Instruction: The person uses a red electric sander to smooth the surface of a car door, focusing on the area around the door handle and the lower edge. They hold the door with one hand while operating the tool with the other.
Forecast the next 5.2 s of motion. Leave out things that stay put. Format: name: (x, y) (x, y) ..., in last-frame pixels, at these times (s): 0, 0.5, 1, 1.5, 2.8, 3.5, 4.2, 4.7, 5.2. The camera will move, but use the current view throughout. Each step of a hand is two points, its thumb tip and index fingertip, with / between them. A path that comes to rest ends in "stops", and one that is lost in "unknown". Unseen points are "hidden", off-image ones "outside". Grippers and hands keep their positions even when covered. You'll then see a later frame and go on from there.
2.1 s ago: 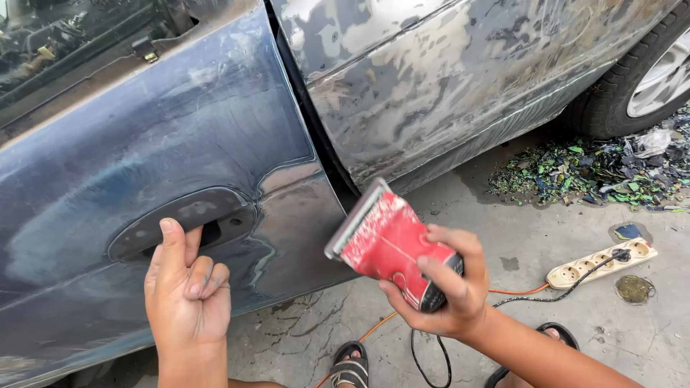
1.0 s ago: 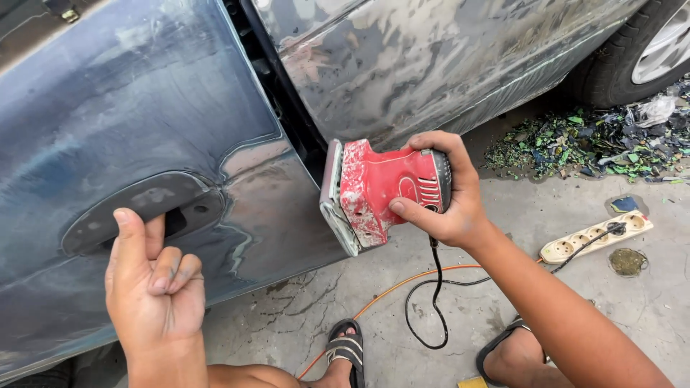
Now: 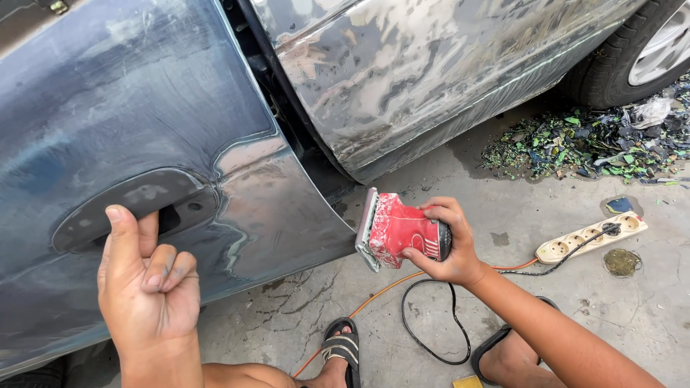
red electric sander: (402, 231) (393, 239) (391, 240) (397, 240) (385, 243) (334, 188) (378, 195) (398, 228) (402, 235)
blue-gray car door: (142, 168) (139, 175) (142, 171) (147, 170) (149, 180) (128, 192) (147, 192) (157, 183) (162, 187)
left hand: (111, 210)/(133, 224) (111, 207)/(136, 212) (113, 206)/(133, 227) (112, 204)/(131, 223) (121, 191)/(137, 222) (114, 201)/(137, 234) (113, 208)/(132, 230) (110, 212)/(129, 243) (104, 221)/(125, 254)
right hand: (405, 251)/(429, 215) (389, 270)/(425, 246) (388, 273)/(419, 251) (395, 269)/(425, 240) (378, 267)/(401, 251) (333, 217)/(378, 176) (387, 199)/(418, 155) (406, 233)/(422, 199) (410, 249)/(428, 214)

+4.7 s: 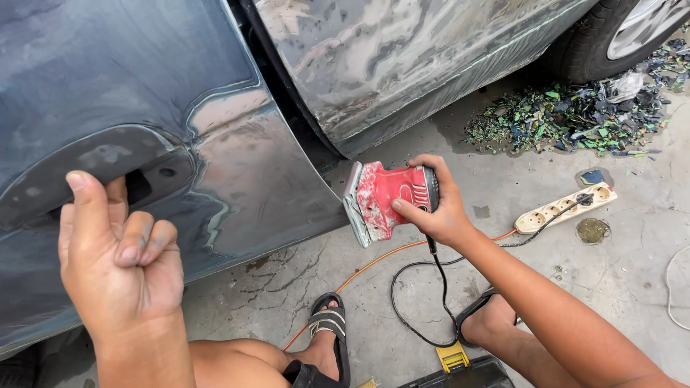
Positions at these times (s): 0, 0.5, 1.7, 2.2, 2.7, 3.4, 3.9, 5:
red electric sander: (389, 198) (393, 205) (395, 213) (398, 220) (390, 205) (389, 207) (392, 211) (361, 226)
blue-gray car door: (125, 145) (131, 151) (128, 149) (128, 153) (132, 154) (135, 156) (127, 160) (111, 150)
left hand: (71, 177)/(96, 213) (64, 188)/(93, 226) (68, 196)/(98, 232) (64, 200)/(96, 232) (61, 199)/(91, 215) (62, 202)/(92, 200) (63, 209)/(98, 236) (85, 145)/(117, 172)
right hand: (397, 203)/(412, 168) (401, 219)/(420, 183) (405, 234)/(421, 194) (405, 245)/(421, 204) (401, 230)/(424, 185) (404, 211)/(407, 170) (405, 211)/(401, 175) (362, 242)/(376, 210)

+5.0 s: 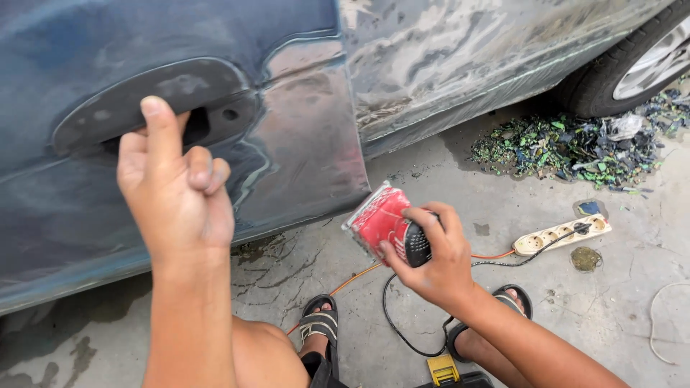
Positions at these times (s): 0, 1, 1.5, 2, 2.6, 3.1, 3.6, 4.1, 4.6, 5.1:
red electric sander: (388, 226) (373, 217) (351, 220) (364, 217) (345, 220) (361, 215) (368, 160) (377, 240) (368, 144) (375, 233)
blue-gray car door: (167, 113) (148, 126) (154, 128) (155, 127) (156, 125) (158, 119) (140, 130) (117, 144) stops
left hand: (146, 103)/(166, 137) (159, 103)/(185, 125) (160, 106)/(185, 122) (162, 108)/(183, 122) (166, 110)/(179, 124) (167, 109)/(181, 122) (168, 121)/(184, 144) (164, 143)/(183, 152) (167, 141)/(187, 141) (169, 141)/(186, 141)
right hand: (386, 242)/(406, 211) (368, 231)/(399, 226) (343, 235)/(371, 228) (357, 232)/(389, 226) (334, 240)/(364, 235) (352, 231)/(386, 225) (362, 183)/(421, 168) (370, 259)/(408, 261) (364, 170)/(436, 139) (369, 251)/(410, 246)

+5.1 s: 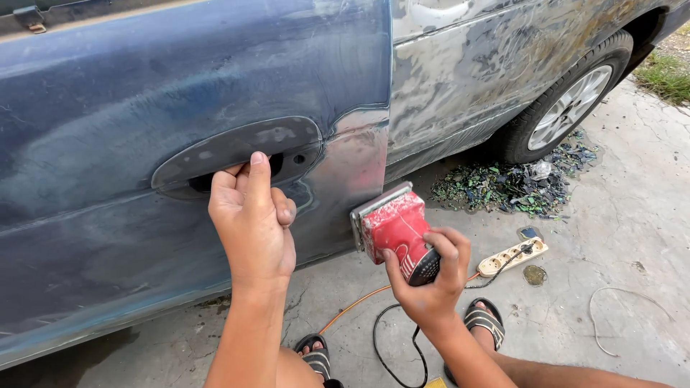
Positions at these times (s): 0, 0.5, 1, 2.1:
red electric sander: (397, 233) (425, 160) (404, 234) (406, 245)
blue-gray car door: (210, 162) (231, 162) (245, 151) (285, 145)
left hand: (257, 158)/(260, 161) (254, 156)/(257, 173) (256, 154)/(251, 183) (251, 156)/(256, 175)
right hand: (391, 250)/(427, 238) (419, 179)/(474, 154) (397, 256)/(435, 243) (413, 250)/(433, 240)

